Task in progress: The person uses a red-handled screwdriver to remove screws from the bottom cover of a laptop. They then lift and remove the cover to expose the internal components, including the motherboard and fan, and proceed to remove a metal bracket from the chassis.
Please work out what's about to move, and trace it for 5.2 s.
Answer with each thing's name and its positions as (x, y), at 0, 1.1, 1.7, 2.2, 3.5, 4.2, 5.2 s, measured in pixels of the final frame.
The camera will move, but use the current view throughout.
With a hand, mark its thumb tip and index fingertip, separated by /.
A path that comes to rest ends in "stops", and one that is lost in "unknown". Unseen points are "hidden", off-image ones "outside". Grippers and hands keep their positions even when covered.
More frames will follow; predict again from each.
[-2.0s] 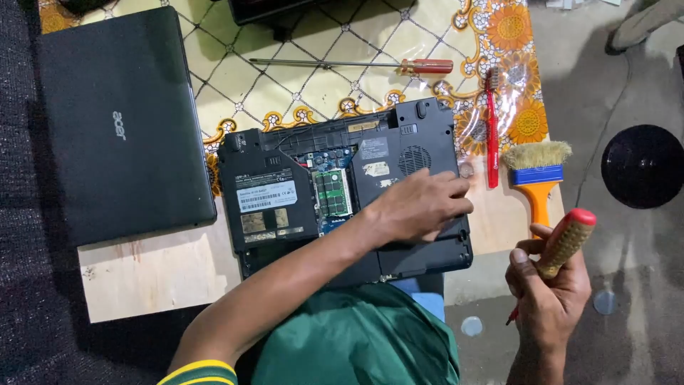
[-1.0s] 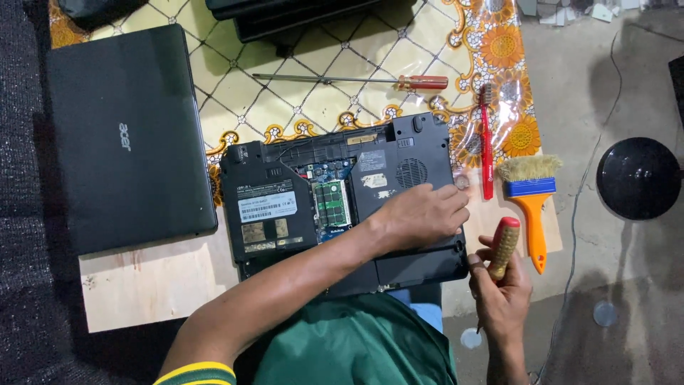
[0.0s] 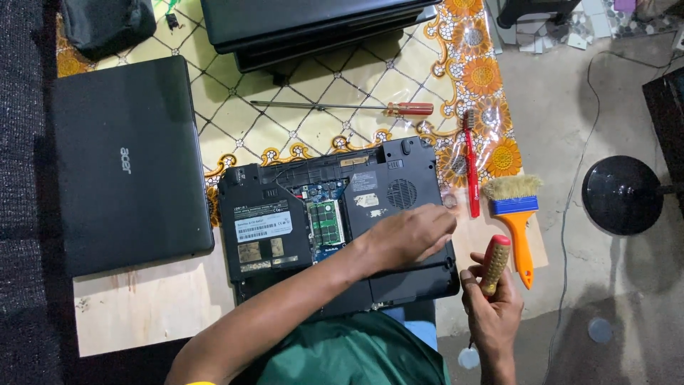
red screwdriver with tan grip: (492, 273) (483, 266) (543, 272) hidden (486, 102) (459, 78) (452, 73)
left hand: (447, 237)/(449, 230) (342, 122)/(344, 119) (397, 152)/(387, 130) (405, 157)/(391, 126) (401, 152)/(388, 125) (421, 94)/(438, 70) (453, 88)/(453, 72)
right hand: (466, 273)/(471, 255) (465, 265)/(467, 249) (525, 280)/(528, 256) unknown

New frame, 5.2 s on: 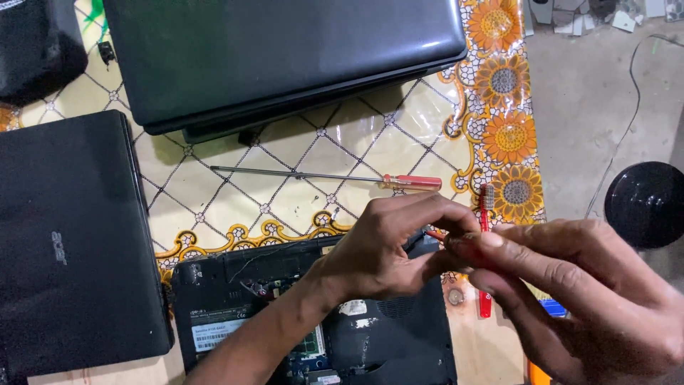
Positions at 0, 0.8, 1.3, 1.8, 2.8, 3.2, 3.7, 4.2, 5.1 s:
red screwdriver with tan grip: (470, 246) (466, 258) (469, 251) (481, 252) (479, 239) (481, 240) (486, 227) (478, 218) (486, 226)
left hand: (470, 253)/(473, 234) (481, 259)/(469, 239) (439, 266)/(491, 231) (449, 269)/(496, 234) (447, 251)/(474, 221) (447, 248)/(469, 226) (459, 243)/(443, 230) (451, 237)/(447, 228) (457, 248)/(448, 234)
right hand: (475, 271)/(480, 229) (509, 302)/(467, 277) (524, 368)/(502, 262) (507, 287)/(503, 246) (519, 285)/(507, 222) (508, 281)/(504, 219) (472, 266)/(516, 193) (448, 245)/(468, 223) (460, 253)/(482, 219)

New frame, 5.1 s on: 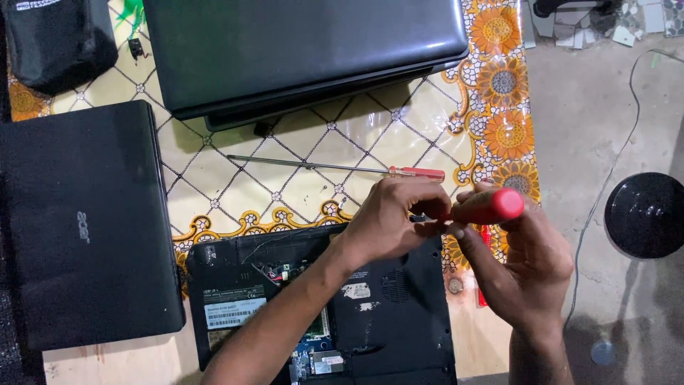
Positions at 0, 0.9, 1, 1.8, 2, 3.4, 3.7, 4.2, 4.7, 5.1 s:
red screwdriver with tan grip: (483, 209) (486, 218) (487, 215) (573, 258) (559, 264) (522, 307) (499, 305) (506, 343) outside outside
black laptop bottom cover panel: (395, 314) (395, 314) (395, 314) (395, 314) (395, 314) (395, 314) (397, 309) (396, 310) (408, 322) (407, 324)
left hand: (456, 230)/(448, 217) (434, 229)/(455, 208) (428, 227)/(450, 204) (398, 227)/(397, 212) (392, 231)/(398, 215) (359, 266)/(359, 252) (356, 267)/(358, 253) (365, 271)/(361, 250) (389, 277)/(382, 246) (408, 299)/(410, 270)
right hand: (458, 232)/(479, 201) (454, 234)/(457, 222) (446, 236)/(459, 220) (504, 257)/(531, 233) (494, 254)/(522, 236) (471, 310)/(487, 299) (444, 310)/(469, 297) (464, 347)/(475, 331) outside/(488, 382) outside/(539, 369)

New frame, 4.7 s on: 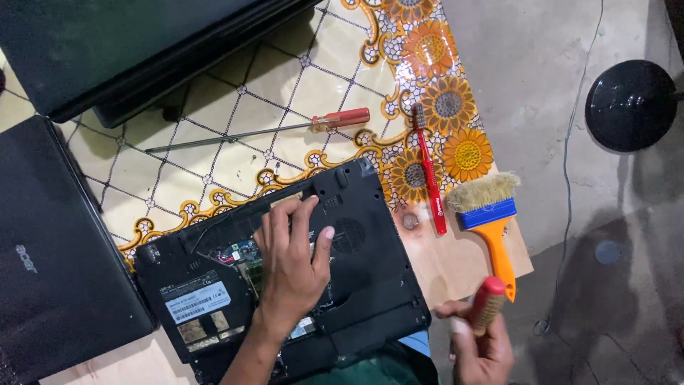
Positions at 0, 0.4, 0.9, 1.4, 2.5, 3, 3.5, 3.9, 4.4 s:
red screwdriver with tan grip: (484, 311) (519, 313) (480, 301) (456, 297) (436, 331) (468, 328) (480, 334) (472, 341) (448, 319)
black laptop bottom cover panel: (355, 267) (340, 274) stops
left hand: (329, 229)/(316, 199) (348, 245)/(341, 216) (401, 293)/(399, 257) (405, 292)/(399, 259) (455, 374)/(471, 348) (472, 359)/(499, 337) (493, 363)/(492, 347) outside/(477, 343) (478, 364)/(461, 320)
right hand: (457, 318)/(458, 304) (470, 305)/(485, 278) (439, 296)/(454, 274) (427, 300)/(427, 271) (421, 350)/(452, 302) (456, 332)/(483, 301) (476, 338)/(467, 290) (473, 355)/(465, 295) (428, 335)/(437, 265)

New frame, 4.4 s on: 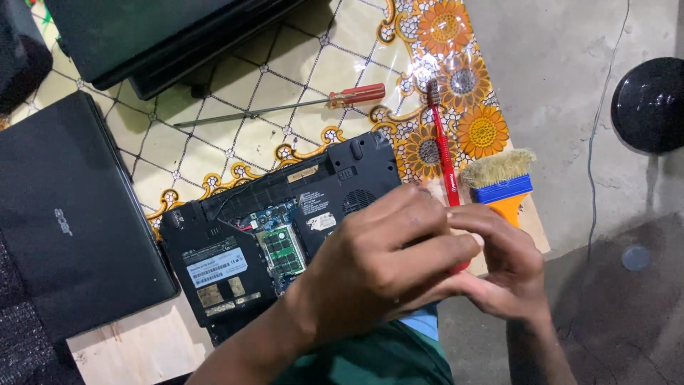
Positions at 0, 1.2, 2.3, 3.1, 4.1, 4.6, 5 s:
red screwdriver with tan grip: (457, 262) (455, 248) (465, 243) (466, 256) (447, 266) (459, 273) (459, 275)
left hand: (483, 280)/(469, 248) (500, 277)/(456, 253) (509, 310)/(476, 251) (490, 322)/(475, 259) (464, 306)/(458, 282) (466, 306)/(477, 281) (442, 304)/(488, 300)
right hand: (438, 290)/(448, 224) (432, 253)/(435, 229) (439, 266)/(436, 238) (440, 259)/(450, 251) (429, 263)/(435, 255) (443, 263)/(440, 256) (445, 269)/(440, 255)

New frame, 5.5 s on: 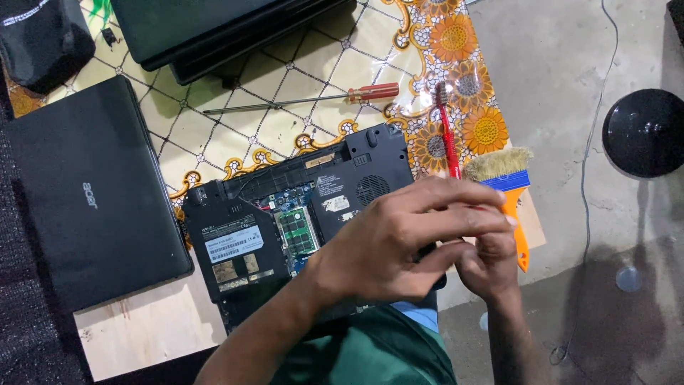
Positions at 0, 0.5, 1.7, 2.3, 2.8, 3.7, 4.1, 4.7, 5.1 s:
red screwdriver with tan grip: (472, 235) (485, 233) (495, 263) (497, 261) (506, 264) (449, 262) (430, 248) (420, 255) (419, 260)
black laptop bottom cover panel: (357, 205) (357, 205) (378, 224) (379, 222) (379, 224) (323, 259) (321, 275) stops
left hand: (474, 241)/(507, 228) (480, 233)/(504, 220) (330, 199)/(326, 162) (332, 195)/(328, 159) (331, 200)/(328, 162) (260, 226)/(255, 208) (255, 251)/(251, 229) (251, 258)/(246, 236) (254, 253)/(249, 233)
right hand: (458, 238)/(446, 214) (464, 236)/(462, 231) (433, 274)/(458, 262) (436, 276)/(460, 268) (439, 278)/(463, 275) (394, 301)/(428, 294) (389, 295)/(406, 282) (385, 299)/(397, 288) (380, 299)/(395, 288)

